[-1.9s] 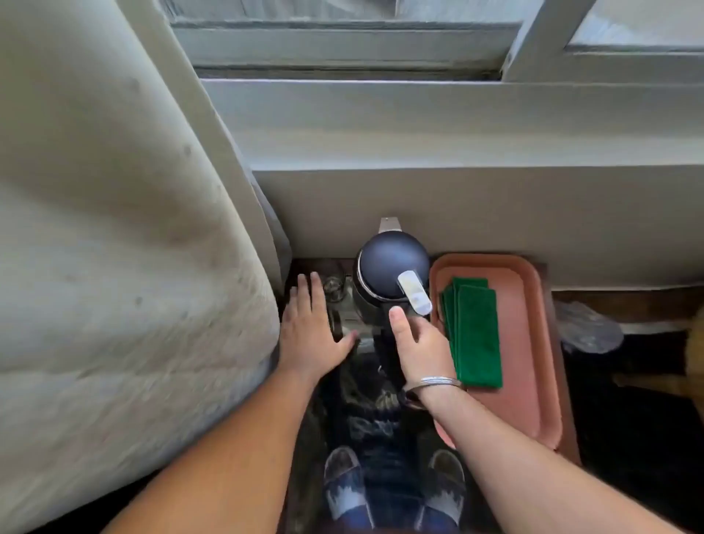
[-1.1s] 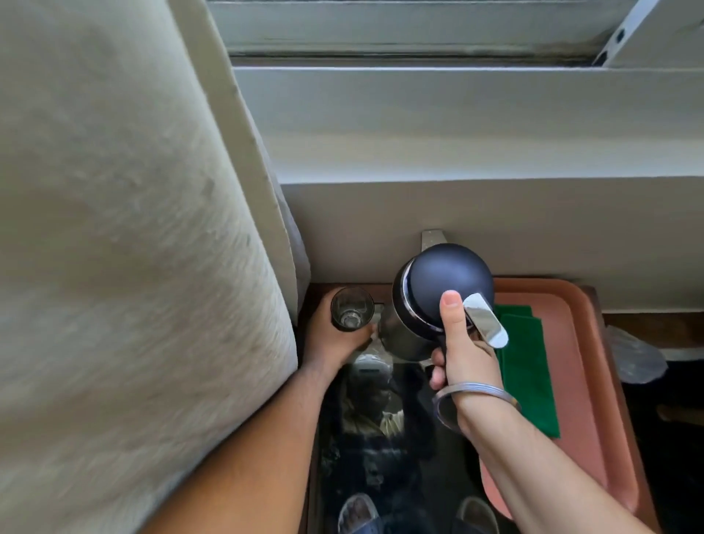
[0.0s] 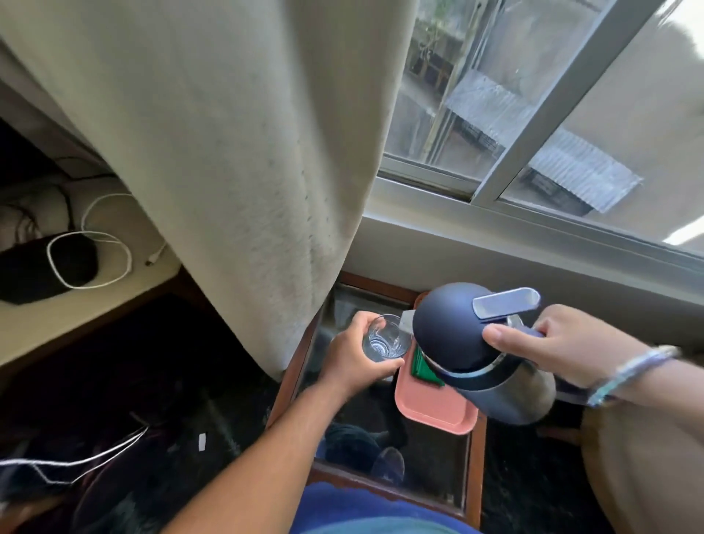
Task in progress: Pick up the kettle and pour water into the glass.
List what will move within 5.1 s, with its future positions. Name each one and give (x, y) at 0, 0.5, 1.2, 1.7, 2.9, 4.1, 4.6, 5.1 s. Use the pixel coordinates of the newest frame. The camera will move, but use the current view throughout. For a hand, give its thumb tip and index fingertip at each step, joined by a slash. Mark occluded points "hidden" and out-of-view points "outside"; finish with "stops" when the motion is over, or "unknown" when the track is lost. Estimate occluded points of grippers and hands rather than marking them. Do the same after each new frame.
steel kettle with dark lid: (482, 352) (493, 321) (510, 315) (532, 307) (550, 310) (554, 289) (555, 291) (536, 298)
clear drinking glass: (384, 339) (394, 333) (405, 327) (415, 326) (436, 326) (436, 325) (436, 322) (426, 324)
left hand: (405, 364)/(382, 325) (416, 355)/(393, 314) (427, 356)/(403, 314) (431, 357)/(411, 311) (454, 359)/(430, 312) (451, 355)/(427, 308) (453, 353)/(426, 306) (445, 351)/(418, 306)
right hand: (481, 339)/(567, 362) (478, 337)/(569, 332) (475, 346)/(589, 316) (490, 354)/(614, 310) (526, 372)/(685, 320) (528, 377)/(685, 306) (530, 371)/(687, 306) (535, 325)/(644, 308)

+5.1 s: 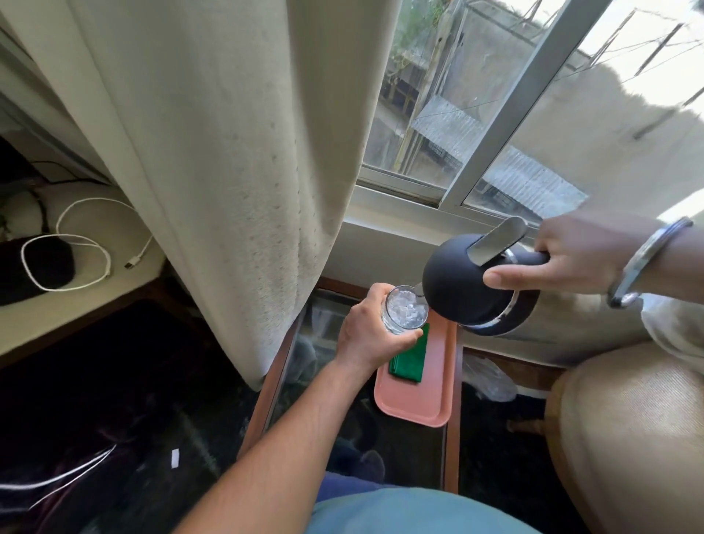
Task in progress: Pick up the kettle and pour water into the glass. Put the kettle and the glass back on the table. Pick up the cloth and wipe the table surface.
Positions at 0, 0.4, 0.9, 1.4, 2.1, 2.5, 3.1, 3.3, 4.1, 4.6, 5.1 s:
steel kettle with dark lid: (497, 286) (453, 335) (387, 434) (389, 441) (378, 446) (365, 453) stops
clear drinking glass: (404, 310) (387, 315) (308, 398) (304, 418) stops
folded green cloth: (409, 358) (409, 358) (409, 358) (409, 358) (409, 358) (409, 358) (400, 340) (401, 340) (344, 308) (338, 308) (343, 320)
left hand: (421, 331)/(397, 294) (414, 333)/(383, 300) (324, 411)/(307, 383) (309, 435)/(302, 405) (317, 437)/(307, 403) (328, 395)/(310, 359) (331, 361)/(320, 330) (331, 361)/(321, 330) (323, 369)/(308, 333) stops
right hand: (491, 284)/(573, 274) (496, 308)/(539, 340) (396, 428)/(397, 475) (381, 457)/(376, 493) (346, 469)/(355, 482) (409, 463)/(420, 440) (392, 342)/(414, 331) (400, 347)/(413, 337) (331, 311)/(339, 294) (326, 314)/(330, 297) (332, 334)/(334, 315)

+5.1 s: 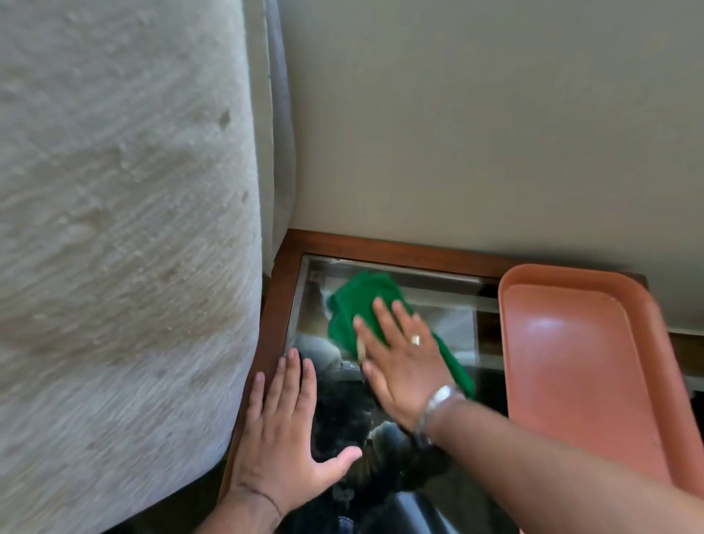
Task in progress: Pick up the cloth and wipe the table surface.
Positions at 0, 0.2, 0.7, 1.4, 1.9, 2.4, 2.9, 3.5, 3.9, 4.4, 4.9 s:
folded green cloth: (394, 334) (436, 360) (405, 391) (445, 343) (353, 380) (343, 381) (333, 410) (375, 387) (355, 417) (367, 385) (400, 371)
left hand: (357, 456)/(305, 367) (356, 454)/(304, 367) (356, 449)/(308, 362) (357, 447)/(307, 358) (342, 483)/(277, 400) (339, 504)/(271, 408) stops
right hand: (367, 360)/(364, 314) (411, 353)/(425, 314) (392, 395)/(385, 348) (414, 338)/(439, 299) (340, 402)/(325, 348) (358, 408)/(322, 364) (350, 436)/(307, 402) (395, 410)/(353, 375) (369, 453)/(331, 407) (373, 411)/(343, 367) (382, 377)/(381, 329)

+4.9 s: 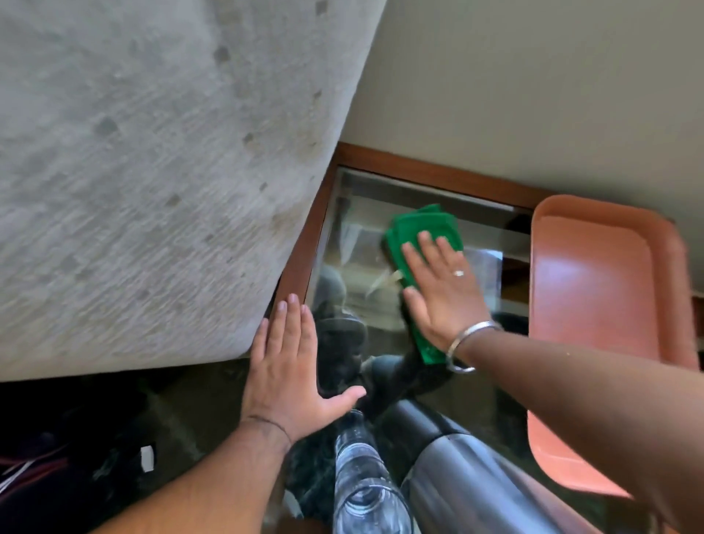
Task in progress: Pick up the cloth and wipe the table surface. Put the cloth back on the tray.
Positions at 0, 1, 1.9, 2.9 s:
folded green cloth: (431, 277) (422, 250) (437, 283) (563, 292)
left hand: (359, 392)/(302, 311) (358, 389)/(300, 309) (363, 389)/(305, 307) (416, 312)/(406, 231)
right hand: (408, 288)/(410, 246) (402, 266)/(398, 223) (471, 278)/(466, 277) (548, 294)/(549, 255)

